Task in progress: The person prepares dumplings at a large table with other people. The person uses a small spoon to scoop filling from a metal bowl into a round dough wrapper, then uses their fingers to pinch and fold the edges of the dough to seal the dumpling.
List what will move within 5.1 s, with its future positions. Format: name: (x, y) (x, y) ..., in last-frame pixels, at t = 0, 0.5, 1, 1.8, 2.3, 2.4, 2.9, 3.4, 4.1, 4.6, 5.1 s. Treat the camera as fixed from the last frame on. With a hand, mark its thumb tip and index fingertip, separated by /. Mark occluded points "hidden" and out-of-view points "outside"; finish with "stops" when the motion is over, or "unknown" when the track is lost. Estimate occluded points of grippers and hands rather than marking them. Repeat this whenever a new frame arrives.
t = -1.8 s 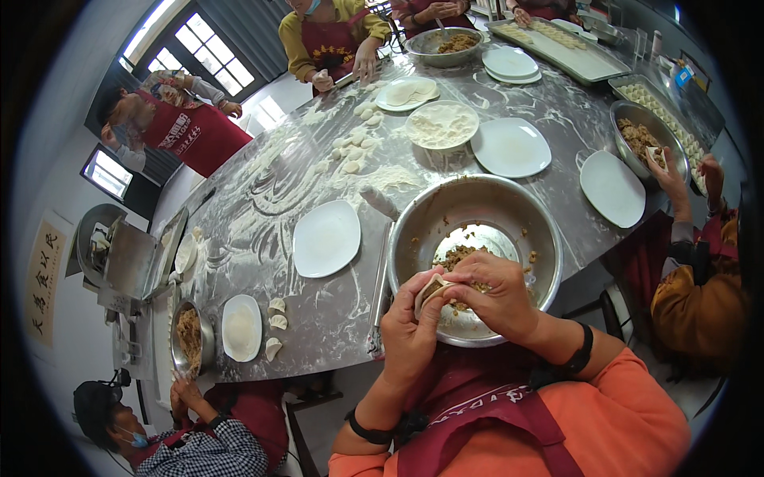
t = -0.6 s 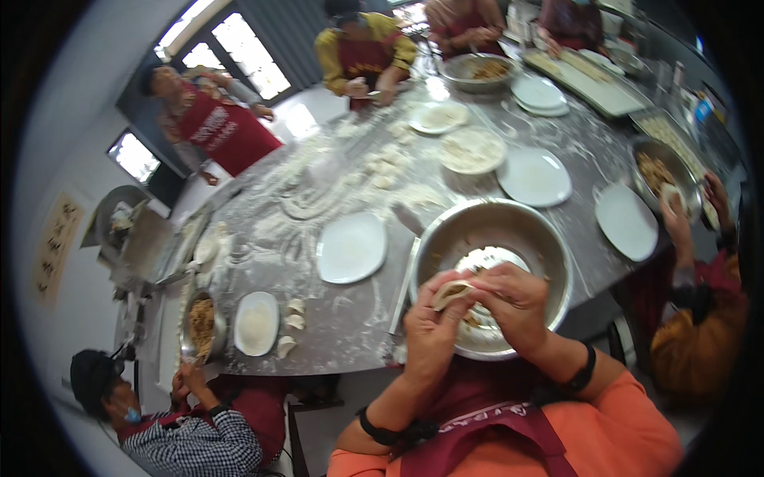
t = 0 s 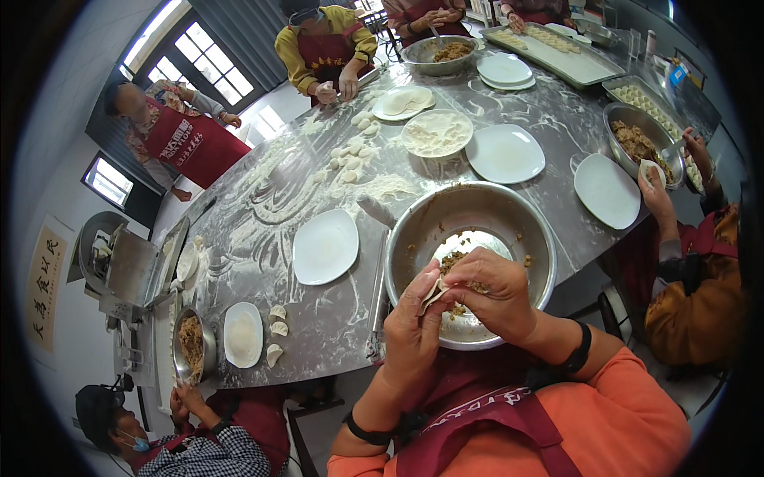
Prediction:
left hand: (423, 291)/(416, 261) (426, 287)/(416, 252) (424, 293)/(418, 253) (428, 298)/(404, 256) (426, 303)/(416, 257) (429, 302)/(417, 256) (432, 299)/(433, 279) (432, 283)/(427, 260) (440, 293)/(428, 262) (429, 284)/(425, 260) (425, 285)/(416, 262)
right hand: (428, 284)/(426, 268) (430, 277)/(432, 260) (427, 285)/(427, 277) (423, 291)/(421, 283) (419, 300)/(416, 292) (419, 300)/(418, 290) (409, 308)/(394, 292) (414, 296)/(407, 284) (421, 303)/(413, 290) (416, 286)/(409, 278) (418, 283)/(412, 273)

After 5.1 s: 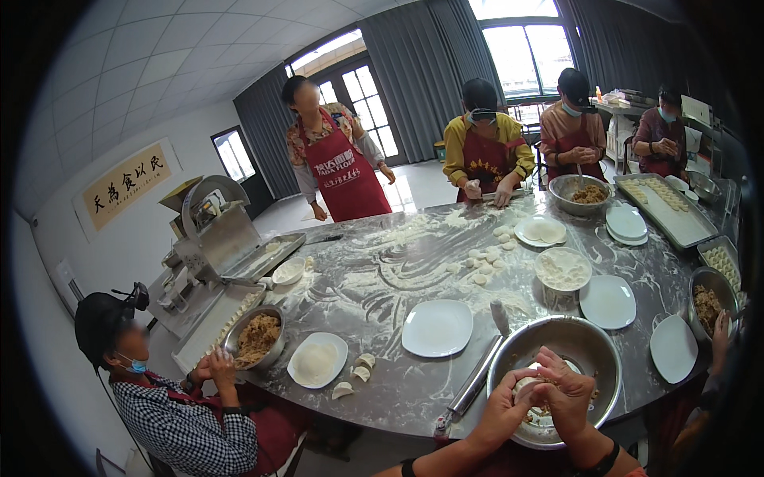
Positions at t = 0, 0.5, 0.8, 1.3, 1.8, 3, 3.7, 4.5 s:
left hand: (521, 380)/(519, 363) (520, 392)/(525, 366) (512, 371)/(534, 366) (517, 364)/(540, 368) (502, 365)/(529, 373) (497, 358)/(533, 374) (493, 358)/(532, 374) (501, 359)/(532, 359)
right hand: (518, 377)/(518, 367) (522, 383)/(523, 369) (524, 390)/(523, 376) (525, 394)/(521, 380) (514, 400)/(511, 389) (504, 414)/(498, 402) (504, 407)/(500, 395) (515, 392)/(515, 376)

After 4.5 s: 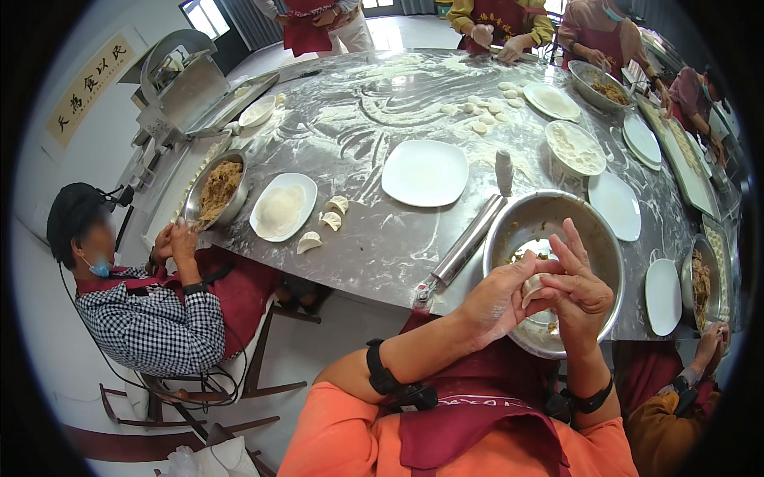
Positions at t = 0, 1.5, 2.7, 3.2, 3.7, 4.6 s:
filled dough dumpling: (535, 290) (525, 289) hidden (521, 308) (522, 310) (522, 297)
right hand: (516, 288)/(521, 267) (531, 275)/(537, 259) (504, 310)/(503, 290) (517, 290)/(513, 277) (518, 298)/(524, 270) (516, 285)/(518, 253)

